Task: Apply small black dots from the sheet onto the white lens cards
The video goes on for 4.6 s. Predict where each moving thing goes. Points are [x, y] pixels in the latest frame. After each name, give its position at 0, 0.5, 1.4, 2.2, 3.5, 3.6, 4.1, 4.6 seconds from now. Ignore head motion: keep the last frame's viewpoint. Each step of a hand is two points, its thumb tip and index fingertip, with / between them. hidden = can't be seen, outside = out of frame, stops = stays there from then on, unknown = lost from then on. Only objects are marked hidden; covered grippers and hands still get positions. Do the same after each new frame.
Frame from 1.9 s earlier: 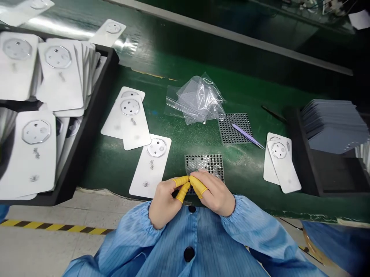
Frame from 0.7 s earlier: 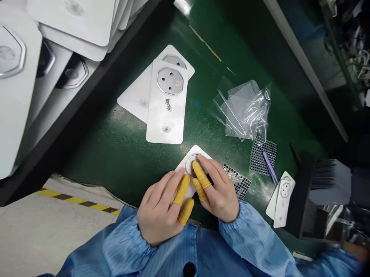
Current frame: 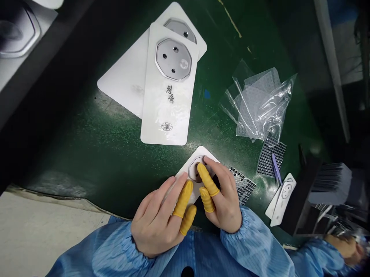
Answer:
white lens card: [193, 177] [192, 174] [191, 179] [192, 180] [194, 185] [195, 185] [195, 188] [195, 189]
purple tweezers: [276, 169] [276, 169] [276, 169] [276, 169] [279, 161] [281, 161] [280, 177] [213, 174]
left hand: [193, 201]/[188, 190] [187, 201]/[187, 189] [193, 201]/[187, 194] [191, 200]/[186, 197] [194, 194]/[182, 183] [195, 192]/[182, 182] [197, 194]/[181, 189] [195, 193]/[182, 189]
right hand: [204, 190]/[198, 169] [199, 189]/[195, 168] [210, 187]/[199, 168] [211, 186]/[200, 168] [279, 163]/[277, 158] [282, 163]/[278, 159] [273, 176]/[278, 162] [213, 178]/[199, 171]

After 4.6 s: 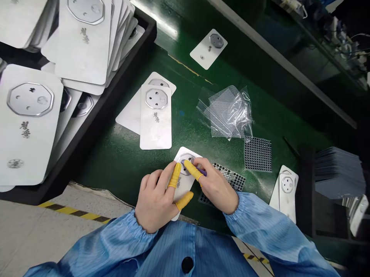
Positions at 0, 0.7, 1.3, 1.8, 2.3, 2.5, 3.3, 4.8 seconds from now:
white lens card: [183, 181] [183, 182] [179, 179] [177, 182] [183, 188] [184, 191] [183, 189] hidden
purple tweezers: [197, 168] [194, 168] [227, 165] [198, 167] [194, 167] [193, 167] [198, 169] [253, 152]
left hand: [186, 187]/[175, 185] [186, 186]/[177, 178] [188, 186]/[175, 185] [181, 185]/[174, 191] [182, 185]/[176, 180] [182, 182]/[176, 183] [179, 183]/[177, 185] [184, 183]/[180, 168]
right hand: [198, 172]/[186, 168] [194, 177]/[185, 172] [227, 168]/[218, 157] [203, 173]/[187, 168] [195, 175]/[190, 171] [196, 175]/[191, 174] [202, 172]/[190, 166] [252, 158]/[249, 147]

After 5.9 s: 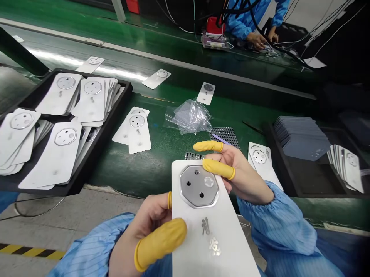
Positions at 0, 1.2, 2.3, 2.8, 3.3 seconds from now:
white lens card: [207, 227] [193, 221] [263, 166] stops
white lens card: [206, 93] [206, 93] [216, 94] [211, 96] [165, 147]
clear sheet of black dots: [195, 157] [195, 157] [195, 157] [204, 162] [208, 168]
left hand: [189, 233]/[203, 215] [199, 201]/[197, 207] [230, 95]/[227, 96] [225, 94]/[218, 95] [184, 140]/[186, 137]
right hand: [202, 161]/[195, 149] [218, 168]/[219, 138] [236, 173]/[238, 156] [214, 165]/[213, 161] [216, 165]/[217, 155]

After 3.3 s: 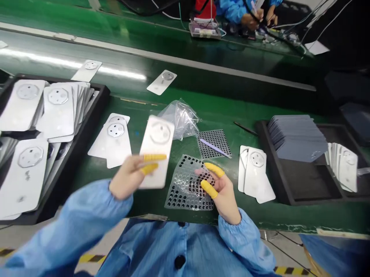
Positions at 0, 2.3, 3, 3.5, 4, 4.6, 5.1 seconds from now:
white lens card: [156, 152] hidden [157, 176] [164, 173] [167, 173] [166, 172] [157, 175]
clear sheet of black dots: [191, 185] [194, 167] stops
right hand: [201, 180]/[204, 166] [260, 173]/[261, 165] [184, 191]/[174, 181] [186, 190]/[177, 179] [186, 190]/[178, 179] [196, 180]/[193, 165] [185, 183]/[191, 166]

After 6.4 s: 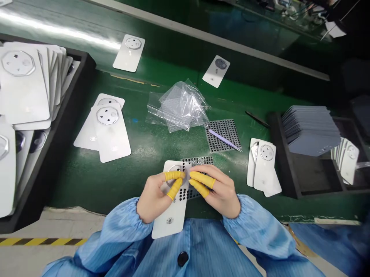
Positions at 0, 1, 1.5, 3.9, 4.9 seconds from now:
white lens card: [171, 200] [150, 185] [184, 200] [242, 173] [262, 166]
white lens card: [216, 71] [216, 71] [216, 71] [216, 71] [250, 54]
clear sheet of black dots: [195, 177] [191, 178] [206, 182] stops
left hand: [183, 182]/[187, 177] [145, 178]/[111, 145] [180, 203]/[184, 201] [225, 147]/[218, 127] [239, 55]/[231, 66]
right hand: [194, 182]/[188, 175] [194, 168]/[189, 165] [192, 205]/[180, 188] [257, 163]/[267, 143] [246, 179]/[252, 163]

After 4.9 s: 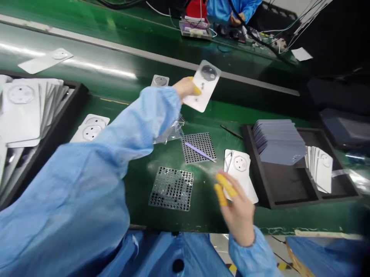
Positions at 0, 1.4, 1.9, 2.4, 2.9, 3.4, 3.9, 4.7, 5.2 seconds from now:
white lens card: [202, 85] [145, 190] [150, 195] [157, 194] [157, 193] [140, 195] [153, 203] [152, 202] [158, 201]
clear sheet of black dots: [172, 189] [163, 185] [158, 176] [158, 176] [158, 176] [163, 179] [159, 175] [153, 168] [153, 168]
left hand: [199, 85]/[199, 91] [140, 197]/[146, 188] [136, 206]/[126, 175] [149, 212]/[134, 180] [149, 202]/[137, 170] [143, 195]/[146, 188] [151, 200]/[157, 192] [146, 211]/[134, 176] [150, 209]/[147, 181]
right hand: [214, 189]/[215, 174] [165, 187]/[162, 187] [158, 188]/[151, 187] [149, 210]/[143, 192] [153, 199]/[147, 179] [168, 196]/[157, 186] [158, 198]/[149, 191] [146, 188]/[136, 180] [148, 204]/[140, 185]

